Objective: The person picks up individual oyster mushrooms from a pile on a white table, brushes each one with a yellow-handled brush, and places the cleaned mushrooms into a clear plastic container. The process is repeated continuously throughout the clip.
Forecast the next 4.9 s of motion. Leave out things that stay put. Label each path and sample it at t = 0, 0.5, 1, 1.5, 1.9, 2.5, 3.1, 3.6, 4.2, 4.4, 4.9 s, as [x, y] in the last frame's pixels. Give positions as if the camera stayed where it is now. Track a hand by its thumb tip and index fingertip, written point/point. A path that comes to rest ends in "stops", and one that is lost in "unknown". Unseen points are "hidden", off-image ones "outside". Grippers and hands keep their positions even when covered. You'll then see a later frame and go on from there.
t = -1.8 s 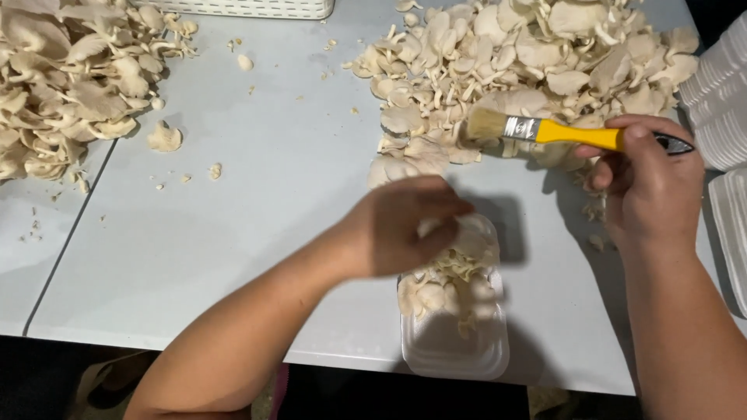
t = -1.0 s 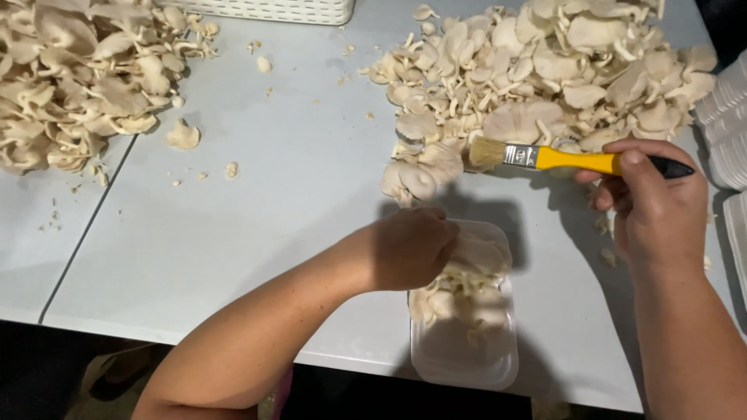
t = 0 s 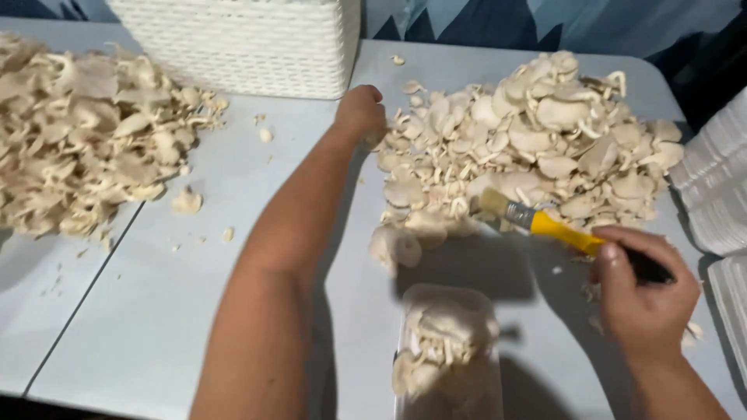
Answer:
yellow-handled brush: [563, 232] [562, 237] [561, 246] [562, 244] [550, 244] [548, 243] [539, 244] [541, 247] [562, 244] [603, 229] [713, 207]
left hand: [376, 123]/[377, 101] [403, 87]/[400, 87] [423, 63]/[410, 73] [411, 126]/[407, 119] [410, 194]/[436, 186] [365, 124]/[361, 134] [402, 182]/[411, 175] [406, 206]/[412, 209] [428, 202]/[431, 204] [429, 198]/[436, 203] [616, 263]/[601, 270]
right hand: [608, 242]/[599, 234] [599, 252]/[594, 243] [582, 260]/[581, 254] [587, 265]/[587, 249] [572, 256]/[570, 242] [567, 260]/[565, 240] [559, 260]/[556, 244] [557, 263]/[552, 248] [585, 259]/[580, 243] [636, 238]/[629, 225] outside

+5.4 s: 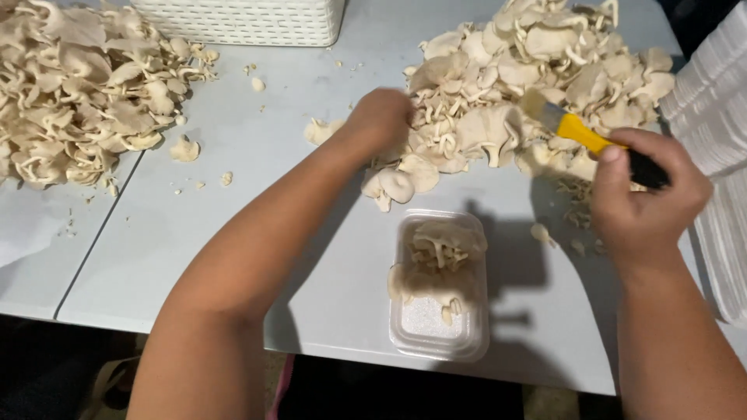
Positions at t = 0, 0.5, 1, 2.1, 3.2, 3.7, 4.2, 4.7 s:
yellow-handled brush: [589, 139] [607, 196] [656, 152] [533, 164] [572, 148] [543, 161] [498, 171] [526, 157]
small pale oyster mushroom: hidden [391, 140] [422, 179] [420, 180] hidden hidden hidden hidden
left hand: [394, 127]/[399, 133] [383, 148]/[393, 146] [416, 189]/[413, 183] [416, 185]/[424, 181] [381, 151]/[389, 145] [385, 124]/[398, 133] [395, 163]/[403, 151] [396, 159]/[391, 161]
right hand: [619, 145]/[616, 133] [630, 156]/[619, 167] [720, 120]/[693, 137] [587, 136]/[567, 147] [622, 130]/[616, 133] [581, 138]/[570, 150] [545, 158]/[530, 160] [569, 147]/[554, 150]

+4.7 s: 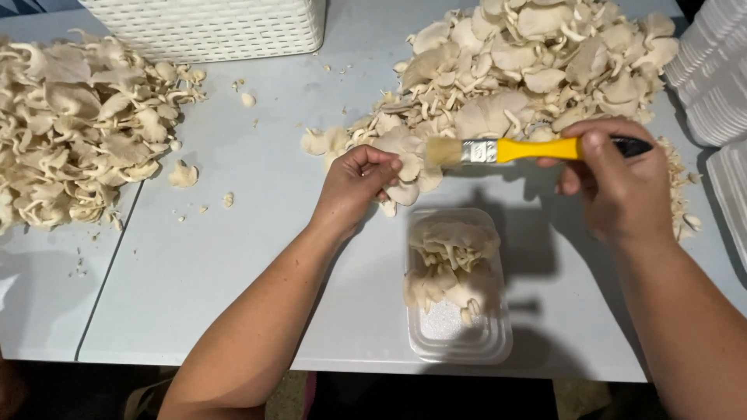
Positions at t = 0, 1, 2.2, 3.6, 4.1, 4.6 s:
small round-capped oyster mushroom: [409, 167] [416, 266] [424, 292] [419, 272] [435, 280] [431, 275]
left hand: [399, 163]/[394, 167] [401, 262]/[416, 282] [427, 291]/[442, 295] [338, 239]/[335, 253] [411, 279]/[396, 288] [423, 279]/[414, 274]
right hand: [579, 134]/[563, 138] [585, 126]/[574, 134] [586, 123]/[578, 128] [582, 123]/[574, 134] [575, 125]/[567, 134] [573, 128]/[565, 137]

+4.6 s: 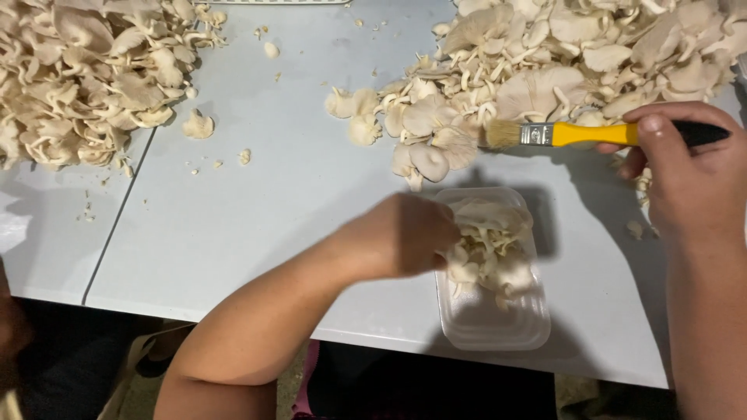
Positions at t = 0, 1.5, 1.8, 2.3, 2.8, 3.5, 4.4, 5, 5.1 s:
yellow-handled brush: [595, 134] [563, 149] [615, 117] [601, 130] [602, 125] [602, 127] [586, 134] [583, 134] [578, 136]
small cream oyster mushroom: hidden [434, 138] [463, 189] [507, 257] [491, 255] stops
small oyster mushroom cluster: [364, 127] hidden hidden hidden hidden hidden [379, 114] [393, 136] [390, 131]
left hand: [448, 259]/[438, 253] [433, 145]/[436, 119] [461, 191]/[480, 181] [502, 280]/[509, 281] [441, 226]/[408, 244] [393, 175]/[414, 180] [402, 112]/[410, 100] [393, 110]/[386, 119] [391, 97]/[382, 113]
right hand: [642, 111]/[628, 120] [626, 138]/[599, 139] [669, 104]/[647, 112] [647, 118]/[628, 120] [656, 111]/[637, 117] [650, 109]/[634, 118] [629, 120]/[616, 124] [625, 119]/[612, 126] [623, 126]/[609, 127]

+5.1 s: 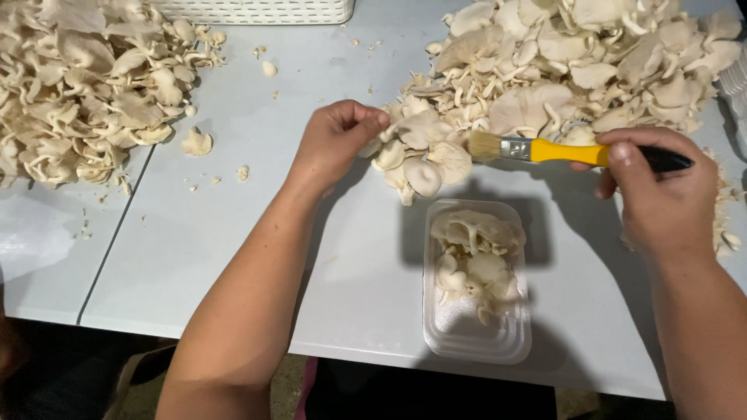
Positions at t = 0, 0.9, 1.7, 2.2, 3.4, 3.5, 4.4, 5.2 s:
yellow-handled brush: [570, 153] [556, 171] [617, 147] [610, 154] [572, 162] [551, 169] [619, 141] [628, 133]
broad-capped oyster mushroom: hidden [431, 138] [473, 193] [481, 265] [469, 257] [469, 257] [469, 257] hidden
cream fan-shaped oyster mushroom: hidden hidden hidden hidden [427, 144] [440, 157] [474, 208] [493, 254]
left hand: [387, 117]/[378, 132] [405, 123]/[405, 147] [462, 208]/[462, 201] [485, 322]/[476, 293] [414, 157]/[419, 131] [427, 171]/[434, 143] [456, 202]/[471, 203] [489, 270]/[468, 278]
right hand: [612, 143]/[599, 144] [601, 173]/[582, 167] [690, 140]/[664, 133] [666, 139]/[652, 145] [633, 160]/[604, 153] [614, 165]/[584, 160] [692, 124]/[665, 134] [697, 123]/[675, 129]

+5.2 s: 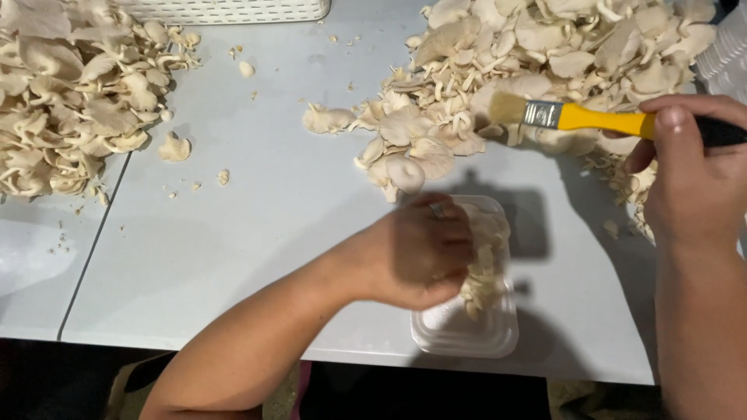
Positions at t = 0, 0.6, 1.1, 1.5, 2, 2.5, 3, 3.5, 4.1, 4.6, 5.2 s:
yellow-handled brush: [605, 121] [630, 107] [645, 108] [607, 113] [569, 132] [600, 118] [616, 104] [614, 111] [595, 109] [568, 130] [569, 125]
small thin oyster mushroom: hidden hidden [510, 101] [472, 102] [445, 113] [449, 303] [440, 294] stops
curled oyster mushroom cluster: hidden hidden hidden hidden hidden hidden hidden [461, 122] [444, 124] [426, 141] [412, 126]
left hand: [468, 264]/[448, 273] [476, 101]/[466, 110] [510, 108]/[513, 125] [484, 90]/[489, 88] [456, 98]/[452, 101] [489, 354]/[481, 353] [476, 351]/[457, 337] [455, 123]/[456, 119] [416, 127]/[434, 109] [425, 153]/[431, 119] [413, 146]/[416, 102]
right hand: [670, 108]/[649, 115] [669, 115]/[658, 104] [681, 114]/[668, 105] [671, 99]/[647, 102] [640, 114]/[616, 114] [672, 96]/[658, 106] [683, 87]/[672, 95] [674, 93]/[660, 97] [657, 93]/[632, 98] [632, 114]/[602, 115] [622, 108]/[605, 113]

